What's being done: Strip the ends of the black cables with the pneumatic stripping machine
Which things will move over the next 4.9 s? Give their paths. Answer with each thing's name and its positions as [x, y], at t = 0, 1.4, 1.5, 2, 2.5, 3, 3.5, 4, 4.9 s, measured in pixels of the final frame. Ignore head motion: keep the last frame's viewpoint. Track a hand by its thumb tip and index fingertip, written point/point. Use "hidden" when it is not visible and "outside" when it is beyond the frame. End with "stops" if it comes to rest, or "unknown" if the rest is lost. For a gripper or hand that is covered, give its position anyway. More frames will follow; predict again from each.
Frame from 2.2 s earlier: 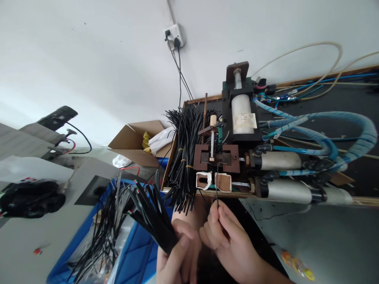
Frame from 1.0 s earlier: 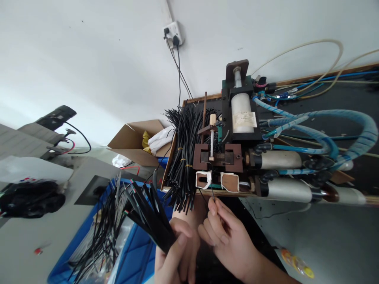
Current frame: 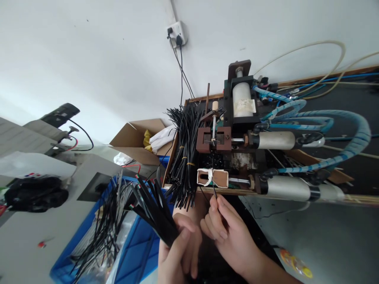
bundle of black cables: [160, 219] [169, 235] [170, 234] [171, 232] [195, 239] [190, 236] [199, 238] [196, 243] [192, 246]
single black cable: [216, 196] [210, 238] [206, 243] [199, 244] [233, 274] [226, 272] [231, 275] [231, 276] [227, 271]
left hand: [183, 226]/[191, 231] [194, 251]/[198, 246] [194, 249]/[198, 246] [197, 246]/[198, 238] [230, 276]/[225, 280] [221, 268]/[219, 278] [230, 280]/[230, 282] outside [226, 275]/[227, 283]
right hand: [216, 198]/[213, 212] [216, 252]/outside [209, 262]/outside [204, 281]/outside [242, 273]/outside [241, 268]/[231, 279] [240, 273]/outside [244, 279]/outside [226, 280]/[229, 268]

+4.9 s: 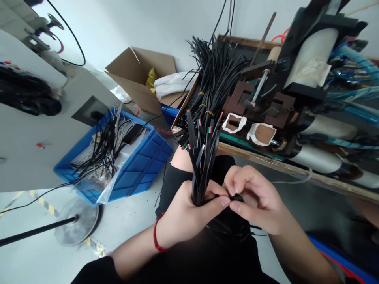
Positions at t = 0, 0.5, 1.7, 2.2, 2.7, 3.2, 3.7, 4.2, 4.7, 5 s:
bundle of black cables: [201, 175] [200, 175] [199, 176] [201, 177] [202, 181] [196, 178] [192, 178] [191, 177] [196, 179] [196, 178]
single black cable: [235, 198] [234, 196] [232, 194] [229, 201] [231, 208] [224, 210] [221, 210] [217, 208] [220, 211] [222, 212]
left hand: [232, 200]/[230, 205] [235, 201]/[228, 205] [230, 198]/[226, 203] [229, 196]/[223, 206] [226, 203]/[227, 220] [222, 204]/[220, 215] [221, 207]/[215, 218] [218, 204]/[213, 216] [227, 210]/[218, 221] [226, 209]/[219, 221]
right hand: [231, 203]/[239, 196] [232, 200]/[241, 196] [231, 196]/[242, 195] [232, 202]/[253, 213] [241, 222]/[240, 242] [229, 205]/[235, 221] [222, 205]/[228, 227] [218, 205]/[222, 225] [222, 212]/[237, 238] [224, 210]/[244, 234]

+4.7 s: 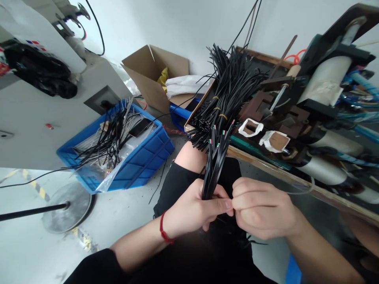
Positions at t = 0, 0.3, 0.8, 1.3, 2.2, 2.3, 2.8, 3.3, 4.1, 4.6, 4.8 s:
bundle of black cables: [211, 174] [212, 172] [212, 174] [207, 177] [206, 179] [206, 179] [207, 180] [202, 175] [200, 173] stops
single black cable: [233, 205] [235, 206] [237, 206] [238, 199] [233, 200] [233, 200] [234, 201] [231, 198] [234, 197] [229, 196] [229, 196]
left hand: [242, 204]/[229, 214] [241, 203]/[231, 215] [242, 201]/[230, 215] [236, 196]/[230, 208] [232, 197]/[226, 212] [231, 197]/[228, 210] [233, 199]/[231, 211] [230, 194]/[227, 205] [230, 192]/[228, 203] [228, 190]/[225, 204] [228, 190]/[224, 204]
right hand: [234, 207]/[249, 230] [237, 205]/[257, 226] [236, 210]/[257, 209] [233, 204]/[251, 202] [232, 205]/[251, 203] [232, 204]/[250, 202] [235, 205]/[250, 202] [234, 207]/[246, 195] [241, 206]/[249, 192] [232, 199]/[249, 194] [231, 198]/[250, 197]

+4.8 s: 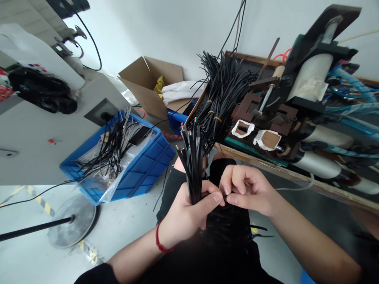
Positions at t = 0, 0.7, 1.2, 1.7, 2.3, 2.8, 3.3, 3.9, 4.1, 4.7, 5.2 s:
single black cable: [225, 197] [222, 199] [220, 202] [222, 202] [226, 201] [227, 203] [225, 205] [218, 205] [219, 203] stops
left hand: [223, 192]/[222, 206] [220, 193]/[220, 206] [220, 196]/[218, 209] [220, 196]/[219, 208] [219, 195]/[218, 209] [219, 196]/[219, 209] [223, 197]/[220, 212] [224, 199]/[220, 212] [220, 195]/[218, 209] stops
right hand: [227, 200]/[246, 197] [223, 199]/[241, 205] [220, 203]/[236, 207] [224, 203]/[238, 208] [224, 207]/[238, 210] [226, 202]/[236, 216] [225, 207]/[237, 216] [222, 204]/[229, 218] [222, 205]/[228, 216] [226, 202]/[233, 213] [224, 206]/[226, 215]

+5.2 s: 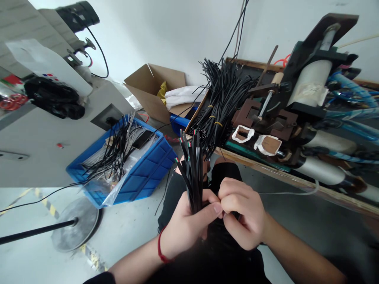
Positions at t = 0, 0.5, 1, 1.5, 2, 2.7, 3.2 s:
bundle of black cables: [194, 185] [187, 183] [187, 182] [188, 180] [182, 175] [192, 171] [203, 201]
single black cable: [223, 209] [220, 205] [222, 203] [222, 197] [215, 188] [239, 195] [221, 224]
left hand: [223, 202]/[220, 216] [216, 197]/[213, 213] [214, 195]/[213, 209] [215, 193]/[215, 205] [207, 184]/[208, 194] [216, 180]/[218, 187] [242, 263]/[214, 229]
right hand: [224, 212]/[227, 221] [224, 211]/[240, 223] [226, 205]/[236, 215] [220, 199]/[220, 197] [247, 175]/[243, 179] [246, 178]/[235, 186] [222, 233]/[224, 248]

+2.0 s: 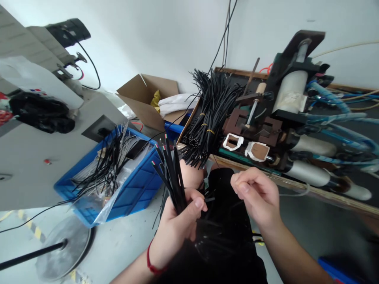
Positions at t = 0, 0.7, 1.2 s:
bundle of black cables: [176, 188] [186, 183] [197, 215]
single black cable: [210, 200] [233, 206] [217, 237]
left hand: [201, 196]/[203, 206] [210, 191]/[214, 197] [238, 281]/[210, 245]
right hand: [240, 184]/[236, 188] [239, 187]/[229, 196] [218, 249]/[222, 264]

